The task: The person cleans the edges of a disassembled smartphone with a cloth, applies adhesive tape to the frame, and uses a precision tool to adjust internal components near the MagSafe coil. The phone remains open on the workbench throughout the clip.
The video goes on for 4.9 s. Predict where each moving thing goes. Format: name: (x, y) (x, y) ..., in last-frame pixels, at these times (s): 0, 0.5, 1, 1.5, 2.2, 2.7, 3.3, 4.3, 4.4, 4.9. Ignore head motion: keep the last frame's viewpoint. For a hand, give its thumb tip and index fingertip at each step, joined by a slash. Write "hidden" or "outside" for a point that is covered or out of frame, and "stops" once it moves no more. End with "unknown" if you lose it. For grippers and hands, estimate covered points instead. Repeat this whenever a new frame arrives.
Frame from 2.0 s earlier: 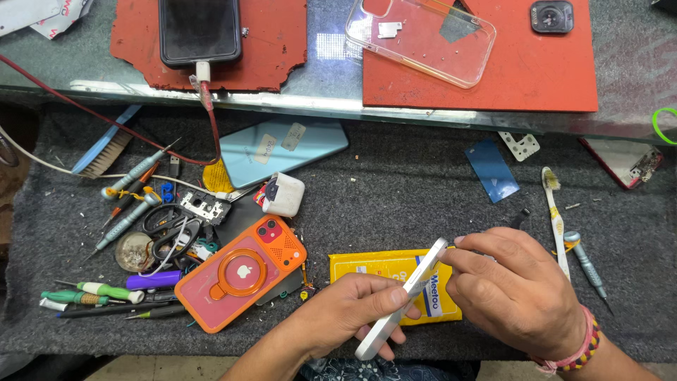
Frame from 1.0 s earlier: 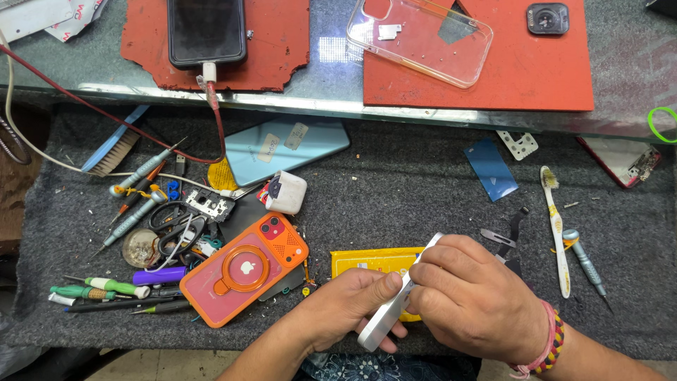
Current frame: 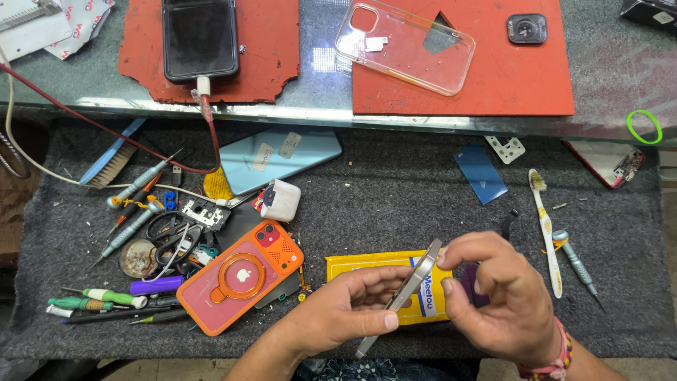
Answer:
silver disassembled smartphone: (404, 294) (407, 296) (412, 298) (427, 298) (428, 281) (438, 277) (416, 271) (390, 269) (390, 267) (392, 272)
left hand: (394, 321)/(413, 275) (398, 329)/(414, 279) (398, 340)/(414, 281) (408, 351)/(431, 275) (405, 327)/(435, 257) (438, 329)/(435, 239) (427, 298)/(408, 268) (431, 293)/(386, 270) (433, 293)/(383, 268) (432, 293)/(382, 273)
right hand: (446, 284)/(481, 283) (448, 303)/(493, 312) (464, 278)/(494, 285) (490, 289)/(541, 308) (480, 320)/(536, 360) (459, 306)/(497, 330) (427, 288)/(446, 287) (383, 300)/(401, 280) (391, 300)/(402, 277) (382, 306)/(404, 290)

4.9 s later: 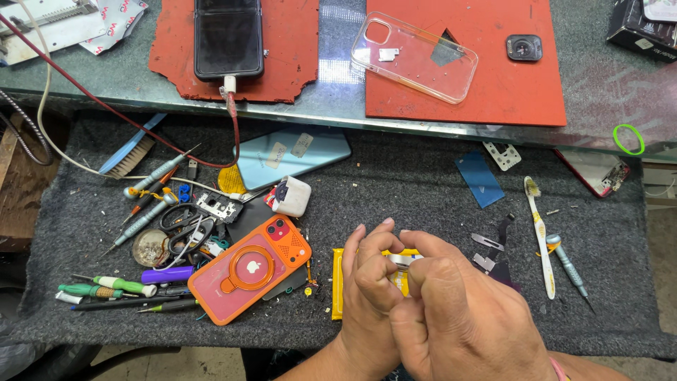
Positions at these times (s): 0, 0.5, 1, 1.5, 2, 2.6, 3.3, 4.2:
silver disassembled smartphone: (404, 261) (411, 269) (412, 272) (406, 272) (404, 274) (402, 280) (395, 288) (384, 280)
left hand: (439, 285)/(394, 263) (446, 289)/(388, 267) (441, 294)/(391, 267) (413, 295)/(394, 267) (426, 293)/(388, 268) (438, 299)/(384, 272) (437, 296)/(384, 285) (418, 286)/(376, 279)
right hand: (396, 291)/(419, 273) (432, 300)/(448, 283) (423, 305)/(443, 290) (410, 311)/(427, 288) (412, 320)/(433, 298) (452, 320)/(476, 326) (456, 316)/(488, 329) (494, 310)/(524, 313)

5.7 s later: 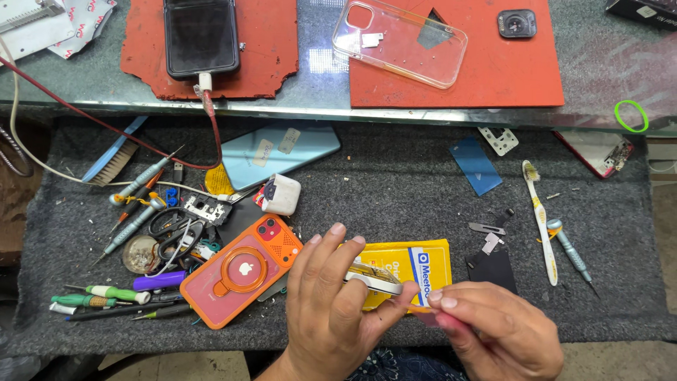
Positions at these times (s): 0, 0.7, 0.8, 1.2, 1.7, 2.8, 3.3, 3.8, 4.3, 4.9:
silver disassembled smartphone: (372, 278) (373, 278) (373, 280) (377, 281) (378, 284) (379, 289) (382, 289) (384, 290) stops
pink translucent plastic film: (434, 313) (419, 308) (416, 304) (413, 316) (418, 316) (436, 334) (435, 334) (436, 332) (427, 329) (432, 328)
left hand: (413, 288)/(363, 277) (407, 292)/(360, 278) (408, 288)/(361, 277) (411, 300)/(366, 282) (400, 299)/(365, 287) (399, 305)/(362, 300) (404, 305)/(366, 302) (403, 304)/(368, 299) (404, 306)/(371, 303) (396, 306)/(371, 305)
right hand: (441, 316)/(449, 299) (416, 305)/(428, 295) (413, 298)/(425, 290) (403, 308)/(414, 292) (403, 303)/(415, 293) (422, 319)/(443, 314) (420, 327)/(430, 315) (422, 323)/(434, 312) (413, 320)/(422, 310) (411, 319)/(422, 306)

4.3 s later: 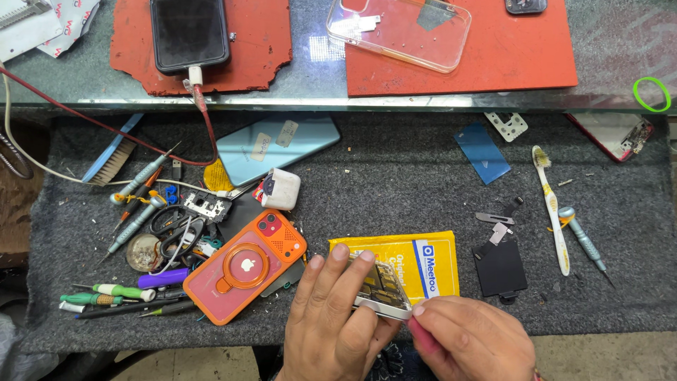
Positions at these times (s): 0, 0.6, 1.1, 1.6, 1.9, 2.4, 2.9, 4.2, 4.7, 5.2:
silver disassembled smartphone: (383, 291) (386, 289) (386, 293) (386, 292) (374, 282) (357, 269) (363, 271) (366, 274) (371, 278) (397, 266)
pink translucent plastic film: (423, 336) (428, 332) (424, 334) (426, 331) (421, 313) (425, 283) (289, 320) stops
left hand: (403, 306)/(366, 306) (395, 306)/(367, 307) (395, 308)/(371, 310) (396, 310)/(367, 309) (386, 301)/(358, 289) (377, 289)/(339, 276) (386, 293)/(347, 282) (395, 302)/(351, 294) (397, 314)/(357, 302) (400, 315)/(389, 278)
right hand: (412, 319)/(422, 310) (411, 318)/(421, 306) (416, 328)/(425, 313) (416, 324)/(423, 306) (405, 305)/(413, 295) (411, 275)/(417, 265) (410, 325)/(457, 335) (402, 319)/(447, 337) (377, 326)/(417, 320) (362, 302)/(431, 245)

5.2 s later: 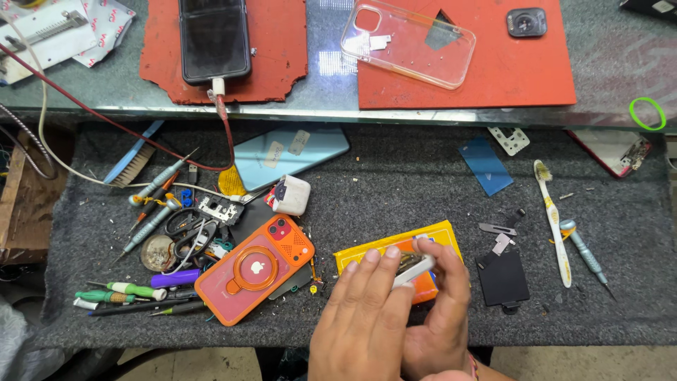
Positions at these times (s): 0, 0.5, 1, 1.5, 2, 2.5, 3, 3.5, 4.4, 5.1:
silver disassembled smartphone: (408, 269) (420, 268) (416, 282) (416, 290) (416, 295) (413, 312) (427, 319) (432, 323) (430, 323) (427, 324)
left hand: (411, 315)/(401, 280) (414, 355)/(375, 267) (403, 333)/(411, 259) (404, 315)/(413, 275) (407, 317)/(420, 284) (408, 340)/(418, 291) (407, 316)/(425, 303) (413, 350)/(426, 311) (413, 344)/(426, 310) (420, 341)/(429, 299)
right hand: (372, 303)/(441, 249) (403, 301)/(440, 223) (429, 298)/(423, 243) (438, 292)/(448, 287) (442, 302)/(448, 292) (437, 316)/(453, 306) (477, 321)/(474, 318) (486, 328)/(471, 332) (451, 347)/(474, 336) (442, 358)/(457, 347)

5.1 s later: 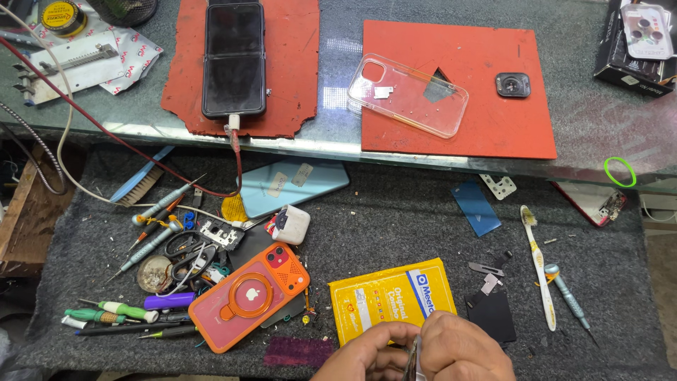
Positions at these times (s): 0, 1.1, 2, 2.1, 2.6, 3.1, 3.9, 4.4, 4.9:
silver disassembled smartphone: (414, 360) (411, 354) (377, 309) (375, 302) (378, 305) (370, 305) (383, 300) (382, 303) (381, 307)
white plastic sleeve with red WD print: (130, 62) (130, 62) (130, 62) (130, 62) (130, 62) (130, 62) (126, 63) (109, 75) (102, 92)
left hand: (407, 378)/(416, 335) (402, 380)/(421, 322) (369, 330)/(385, 275) (368, 315)/(372, 285) (372, 332)/(361, 317) (388, 320)/(361, 309) (377, 320)/(368, 314) (376, 326)/(362, 318) (393, 322)/(358, 308)
right hand: outside outside/(432, 369) (380, 331)/(414, 341) (378, 323)/(406, 336) (369, 339)/(395, 345) (364, 339)/(389, 334) (141, 161)/(121, 101) (104, 114)/(111, 107) (114, 42)/(121, 34)

